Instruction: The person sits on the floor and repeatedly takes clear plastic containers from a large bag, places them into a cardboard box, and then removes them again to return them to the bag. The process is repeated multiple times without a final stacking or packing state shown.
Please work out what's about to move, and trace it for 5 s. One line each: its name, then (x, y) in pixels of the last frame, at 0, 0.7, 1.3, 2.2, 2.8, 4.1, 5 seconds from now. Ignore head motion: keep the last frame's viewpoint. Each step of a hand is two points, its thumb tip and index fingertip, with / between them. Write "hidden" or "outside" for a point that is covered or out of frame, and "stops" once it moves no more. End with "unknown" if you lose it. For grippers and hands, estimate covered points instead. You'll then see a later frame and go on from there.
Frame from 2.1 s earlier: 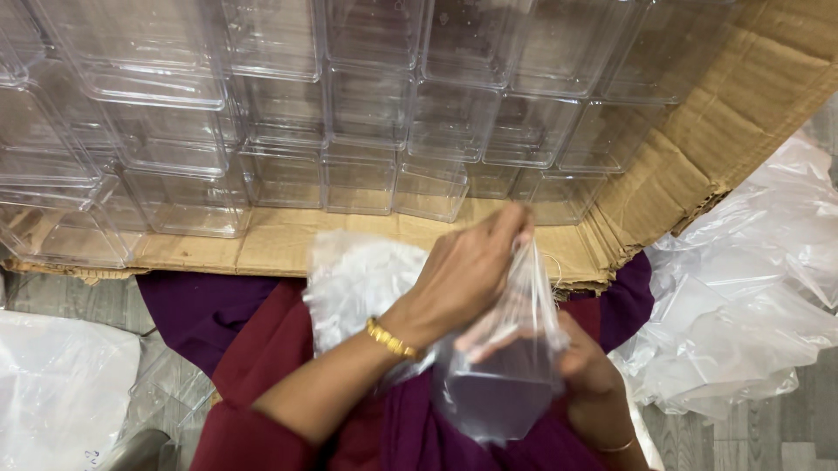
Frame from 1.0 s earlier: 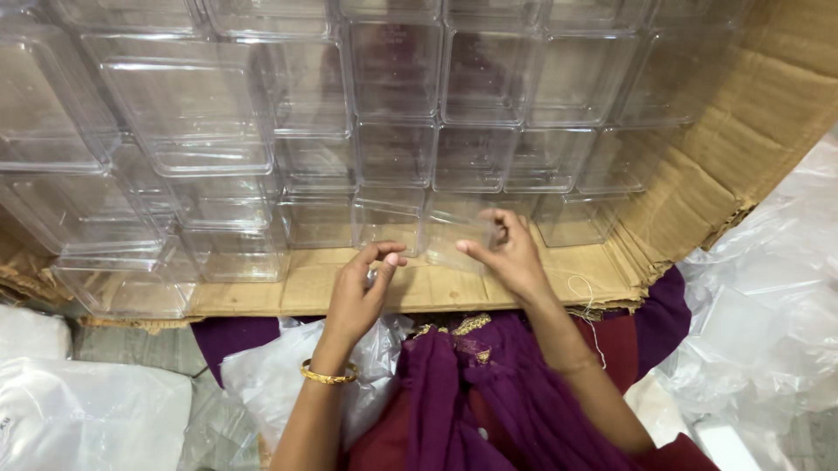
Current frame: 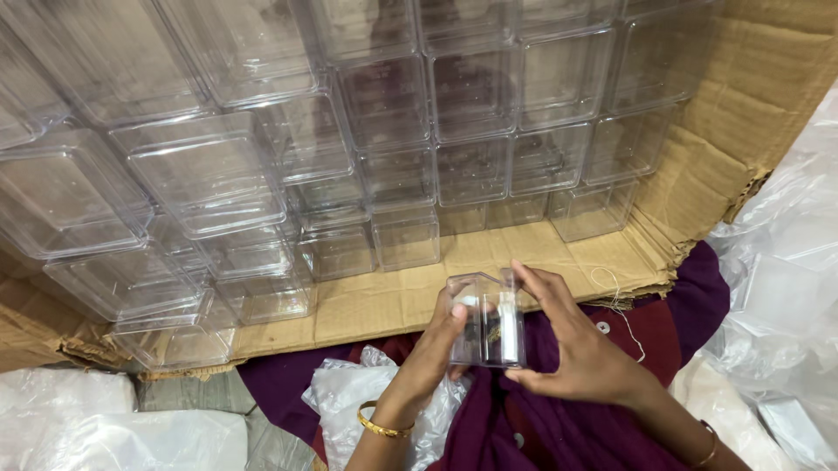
bunch of clear plastic bags: (367, 408) (373, 410) (422, 372) (390, 381) (388, 413) (459, 355) (468, 333)
clear plastic container: (484, 319) (490, 311) (470, 232) (486, 244) (516, 349) hidden hidden
clear plastic bag: hidden hidden hidden (482, 285) (517, 366) hidden hidden
left hand: (456, 302)/(470, 280) (467, 306)/(457, 269) (442, 266)/(454, 249) (449, 249)/(444, 242) (464, 314)/(476, 310) (500, 254)/(510, 254) (557, 218)/(550, 211)
right hand: (512, 377)/(518, 261) (498, 362)/(518, 252) (481, 303)/(478, 289) (537, 233)/(525, 221) (555, 304)/(543, 298) (562, 316)/(555, 291) (652, 203)/(652, 195)

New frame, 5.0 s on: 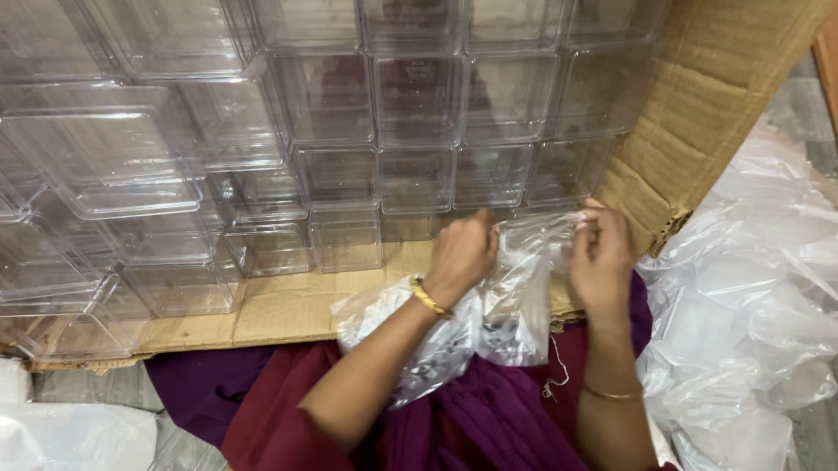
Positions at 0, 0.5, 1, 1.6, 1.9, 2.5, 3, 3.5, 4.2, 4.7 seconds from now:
bunch of clear plastic bags: (399, 343) (406, 348) (378, 390) (398, 354) (431, 361) (435, 358) (433, 364) (440, 380) (405, 326) (385, 376)
clear plastic container: (570, 177) (561, 191) (525, 361) (525, 427) (724, 432) hidden hidden hidden hidden hidden
clear plastic container: (543, 225) (543, 225) (543, 225) (543, 225) (543, 225) (543, 225) (543, 225) (543, 225) (549, 231) (528, 368)
clear plastic bag: (524, 281) (536, 303) (525, 367) (533, 393) (724, 425) hidden hidden hidden hidden hidden
clear plastic bag: hidden hidden hidden hidden hidden hidden hidden (472, 367) (531, 273) (539, 400)
left hand: (498, 235)/(494, 227) (497, 245)/(499, 237) (472, 308)/(481, 302) (527, 271)/(528, 264) (485, 243)/(505, 250) (454, 246)/(472, 260) (485, 294)/(491, 287) (481, 277)/(479, 303) (508, 235)/(507, 226) (482, 296)/(494, 284)
right hand: (587, 229)/(588, 222) (593, 245)/(588, 231) (560, 326)/(549, 313) (566, 371)/(539, 342) (704, 382)/(707, 377) (530, 321)/(522, 312) (510, 319)/(505, 307) (549, 312)/(536, 328) (585, 222)/(586, 211) (581, 325)/(582, 309)

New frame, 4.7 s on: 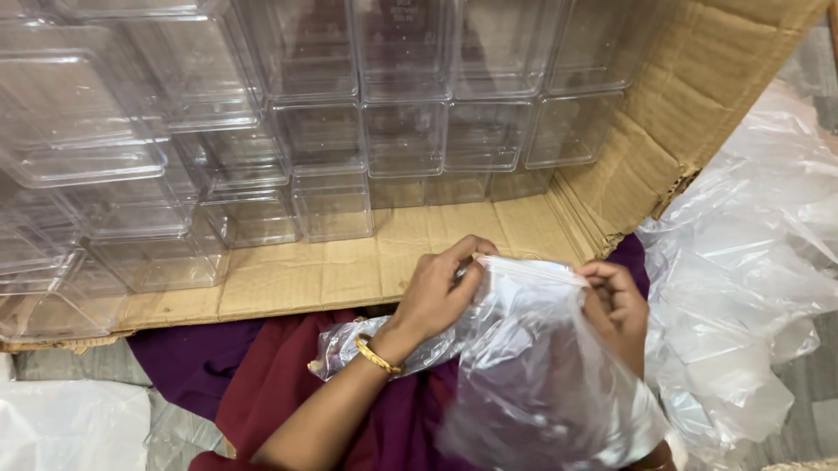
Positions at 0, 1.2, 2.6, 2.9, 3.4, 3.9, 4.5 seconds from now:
bunch of clear plastic bags: (380, 347) (428, 330) hidden hidden hidden hidden hidden
clear plastic container: (524, 334) (677, 289) hidden hidden hidden hidden hidden
clear plastic container: (334, 208) (334, 208) (336, 209) (343, 227) (405, 330) (474, 382) hidden
clear plastic bag: (537, 366) (690, 282) hidden hidden hidden hidden hidden
clear plastic bag: hidden hidden (372, 287) (356, 314) (430, 354) (474, 363) hidden
left hand: (479, 263)/(491, 251) (474, 250)/(484, 235) (304, 220)/(299, 209) (310, 230)/(306, 210) (356, 294)/(363, 278) (431, 243)/(441, 226) (416, 213)/(442, 210)
right hand: (580, 291)/(581, 274) (756, 299)/(717, 279) (393, 210)/(373, 189) (403, 238)/(376, 203) (452, 303)/(442, 280) (524, 308)/(512, 279) (538, 297)/(548, 243)

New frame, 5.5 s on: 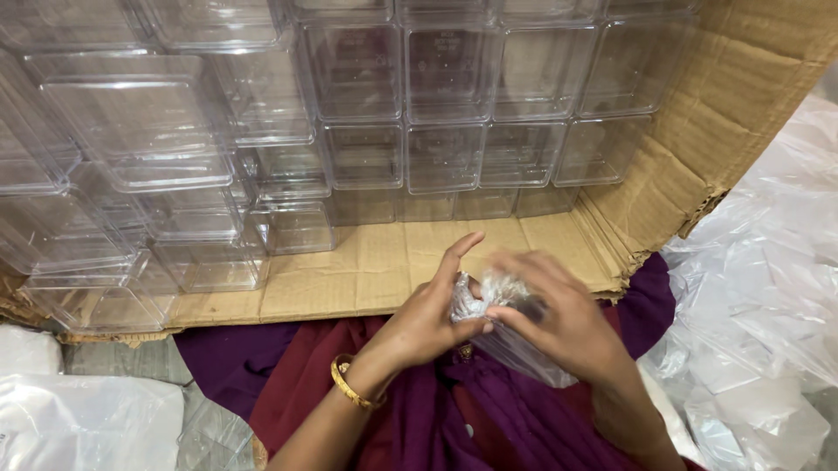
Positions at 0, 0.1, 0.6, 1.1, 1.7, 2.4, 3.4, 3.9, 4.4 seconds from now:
clear plastic container: (452, 75) (452, 75) (452, 75) (452, 75) (452, 75) (452, 75) (454, 365) (831, 270) outside
clear plastic bag: (504, 327) (503, 327) (512, 335) (481, 328) (486, 304) (444, 228) (452, 345) outside outside
left hand: (478, 324)/(466, 233) (469, 321)/(457, 232) (475, 319)/(479, 261) (459, 269)/(473, 270) (420, 238)/(422, 263) (396, 167)/(400, 140) (444, 234)/(446, 241) (481, 257)/(482, 255) (656, 395)/(687, 399)
right hand: (512, 312)/(516, 271) (507, 295)/(505, 276) (499, 297)/(494, 286) (483, 293)/(476, 278) (571, 273)/(547, 280) (491, 180)/(491, 156) (496, 279)/(467, 272) outside outside

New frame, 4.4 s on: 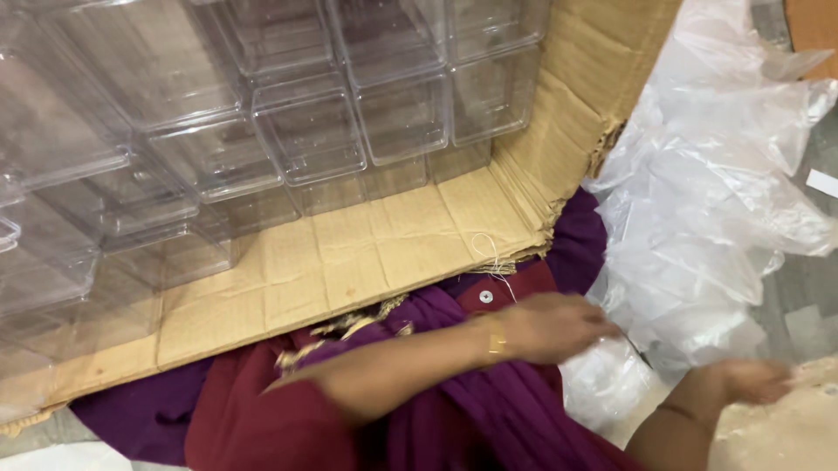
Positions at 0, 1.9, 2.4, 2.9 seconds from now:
large cardboard box: (301, 164) (272, 161) (275, 186) (292, 179)
right hand: outside/(820, 353) (545, 155)/(624, 127) (542, 149)/(629, 120) (538, 140)/(628, 109)

